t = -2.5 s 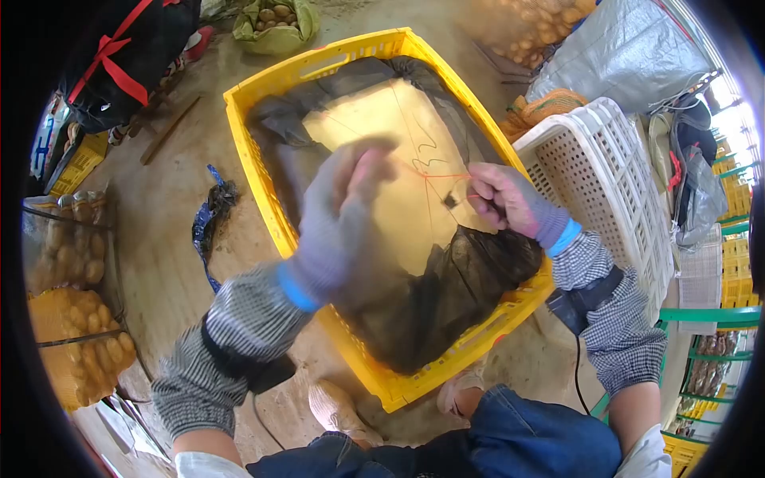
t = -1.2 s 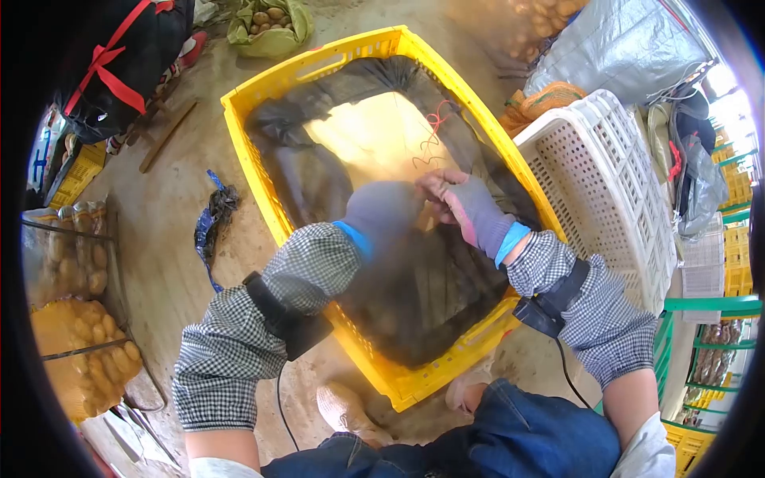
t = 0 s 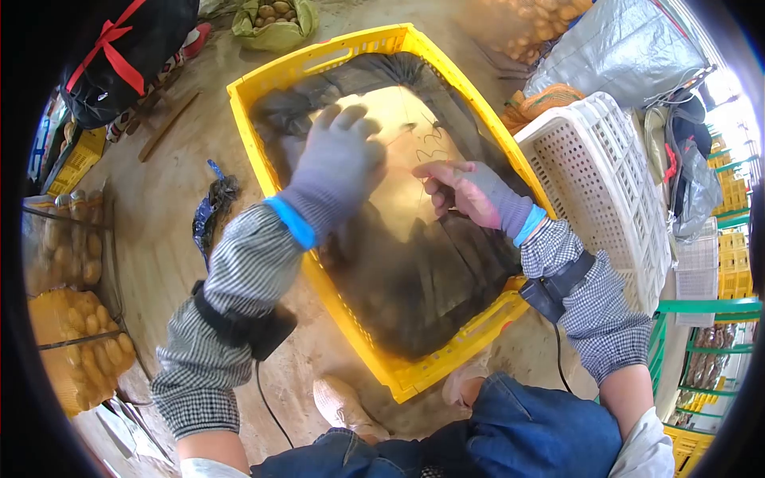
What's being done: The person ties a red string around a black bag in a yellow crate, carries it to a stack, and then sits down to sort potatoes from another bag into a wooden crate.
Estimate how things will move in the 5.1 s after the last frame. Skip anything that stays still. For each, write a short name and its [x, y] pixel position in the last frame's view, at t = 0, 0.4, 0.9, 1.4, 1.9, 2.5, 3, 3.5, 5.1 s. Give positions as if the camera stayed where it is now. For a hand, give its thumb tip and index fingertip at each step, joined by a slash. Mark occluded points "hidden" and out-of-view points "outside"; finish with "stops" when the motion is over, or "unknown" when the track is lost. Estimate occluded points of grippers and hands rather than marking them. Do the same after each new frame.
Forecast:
yellow crate with black liner: [390, 209] [390, 209] [390, 209] [390, 209] [384, 183] [395, 183] [395, 183] [395, 183] [395, 189]
red string: [412, 171] [422, 199] [422, 182] [416, 187] [419, 177] [419, 177] [419, 177] [419, 177] [419, 183]
left hand: [380, 164]/[374, 156] [421, 188]/[435, 168] [420, 175]/[425, 172] [389, 152]/[393, 133] [318, 121]/[315, 90] [87, 218]/[92, 143] unknown
right hand: [435, 167]/[417, 177] [438, 200]/[426, 192] [430, 166]/[432, 158] [434, 210]/[438, 194] [531, 239]/[532, 210] [564, 386]/[566, 361] [535, 339]/[534, 321] [584, 387]/[580, 369] [527, 286]/[517, 294]

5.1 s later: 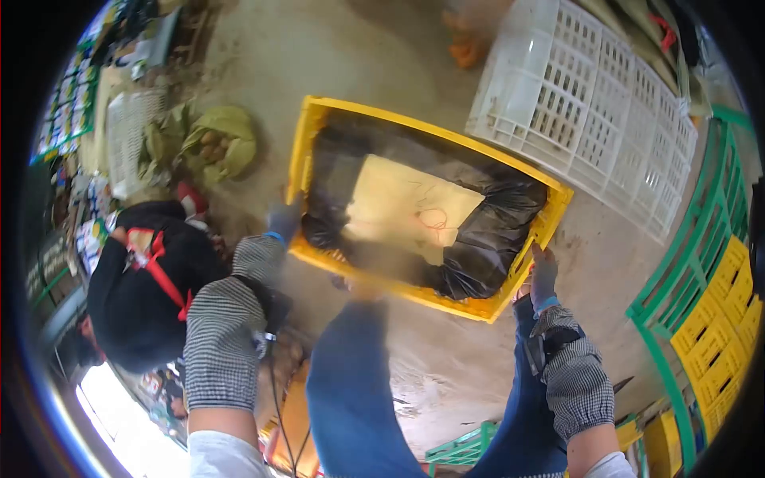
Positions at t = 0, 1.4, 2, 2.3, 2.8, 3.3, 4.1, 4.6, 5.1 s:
yellow crate with black liner: [421, 209] hidden outside hidden hidden hidden hidden hidden hidden

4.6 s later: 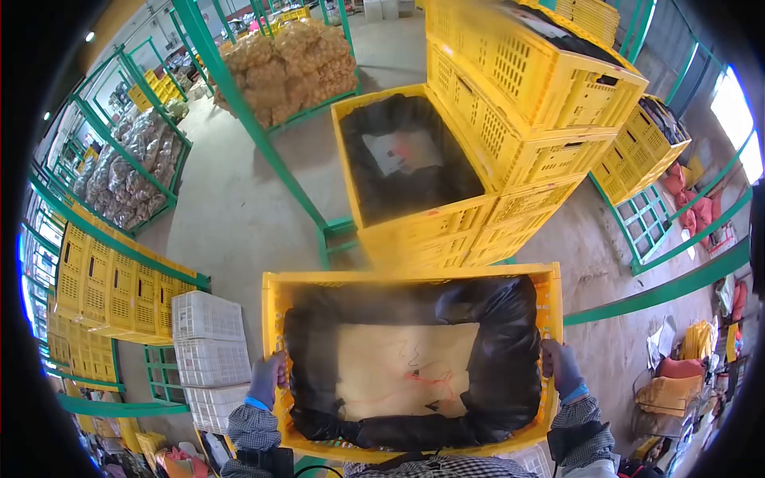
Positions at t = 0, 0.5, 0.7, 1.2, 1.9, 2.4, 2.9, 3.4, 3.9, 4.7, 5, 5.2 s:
yellow crate with black liner: [412, 362] [372, 337] [380, 330] [330, 316] [241, 294] [258, 293] [286, 247] [337, 255] [348, 251] stops
red string: [428, 379] [384, 355] [392, 346] [326, 330] [234, 305] [251, 303] [276, 254] [332, 259] [342, 257] hidden hidden hidden
left hand: [284, 352]/[283, 363] [261, 313]/[260, 325] [261, 308]/[259, 319] [251, 275]/[247, 282] [196, 259]/[193, 264] [217, 243]/[213, 246] [276, 193]/[273, 195] [326, 209]/[323, 210] [341, 206]/[338, 202] [271, 136]/[271, 135] stops
right hand: [545, 344]/[550, 352] [512, 338]/[514, 351] [514, 333]/[517, 342] [432, 355]/[432, 364] [297, 335]/[296, 344] [311, 350]/[308, 356] [303, 322]/[294, 323] [352, 303]/[345, 305] [360, 294]/[357, 297] [270, 350]/[272, 354] [301, 363]/[304, 364] [286, 376]/[284, 375]

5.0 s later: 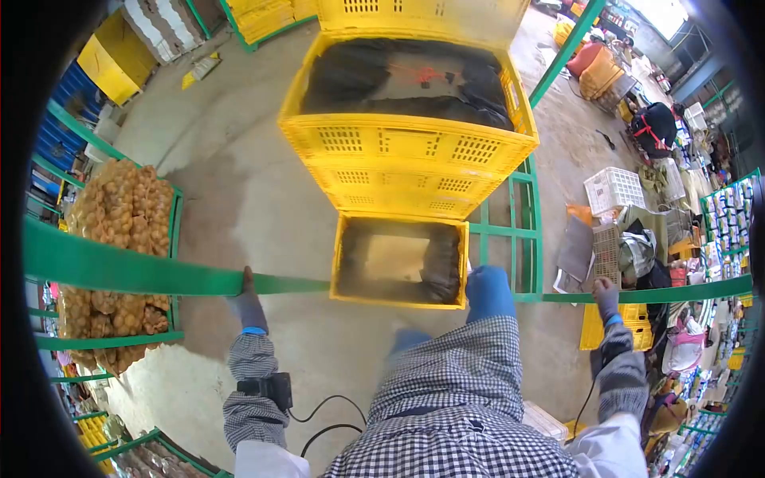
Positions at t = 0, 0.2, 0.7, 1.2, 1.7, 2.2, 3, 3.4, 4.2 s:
left hand: [244, 270]/[233, 270] [245, 272]/[234, 268] [253, 277]/[246, 274] [438, 324]/[417, 322] [450, 308]/[449, 308] [464, 319]/[461, 324] [549, 156]/[550, 156] [602, 97]/[600, 99] [607, 84]/[609, 85]
right hand: [595, 283]/[593, 282] [590, 313]/[588, 316] [622, 370]/[627, 367] [694, 283]/[698, 287] [695, 282]/[698, 286] [695, 284]/[698, 289] [659, 257]/[657, 263] [639, 239]/[635, 246] [658, 146]/[657, 148]

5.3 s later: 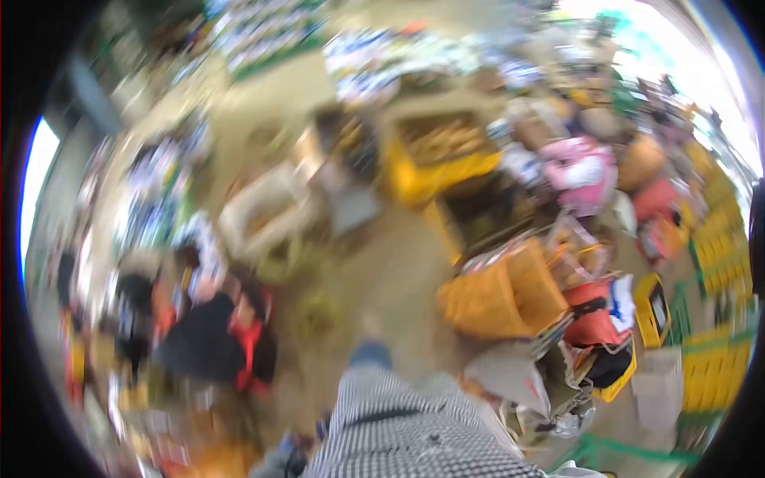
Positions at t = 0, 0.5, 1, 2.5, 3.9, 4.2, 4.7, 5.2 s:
left hand: [297, 411]/[303, 415] [271, 206]/[274, 210] [247, 226]/[249, 227] [292, 166]/[292, 170] [348, 162]/[345, 156] [348, 161]/[343, 156] [345, 161]/[343, 160] [347, 171]/[345, 169]
right hand: [471, 368]/[470, 369] [461, 284]/[463, 289] [406, 163]/[405, 164] [408, 144]/[409, 146] [390, 198]/[392, 198] [383, 210]/[387, 211] [366, 148]/[362, 143] [354, 164]/[353, 164]

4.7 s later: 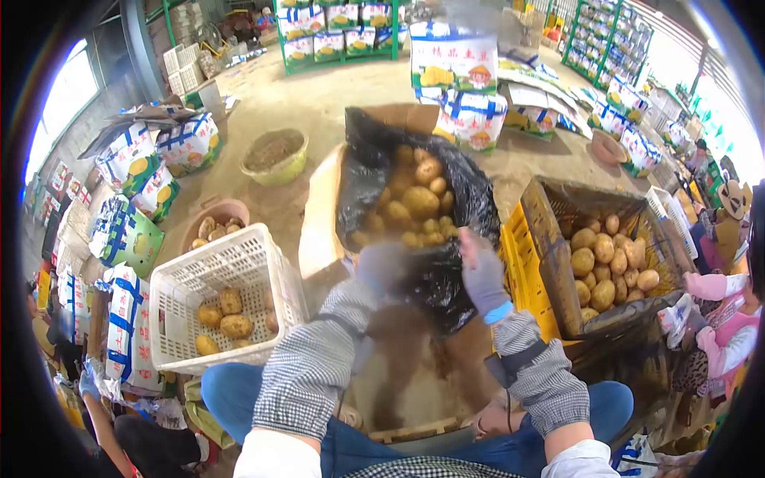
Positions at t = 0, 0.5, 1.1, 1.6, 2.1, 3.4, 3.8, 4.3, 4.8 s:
cardboard box with black bag of potatoes: [404, 209] [400, 210] [412, 301] stops
small knife with green cord: hidden hidden [482, 335] [511, 313] [487, 312] [483, 308] [488, 304] [473, 313] [477, 305]
left hand: [402, 266]/[397, 258] [400, 302]/[396, 294] [425, 370]/[421, 343] [423, 312]/[413, 293] [446, 343]/[447, 317] [458, 367]/[450, 322] [445, 347]/[453, 336] [451, 347]/[434, 313] [425, 318]/[433, 308]
right hand: [472, 256]/[463, 237] [424, 294]/[421, 289] [491, 365]/[472, 353] [511, 341]/[498, 325] [477, 340]/[471, 311] [487, 323]/[471, 314] [485, 330]/[473, 309] [473, 319]/[453, 313] [465, 335]/[460, 304]

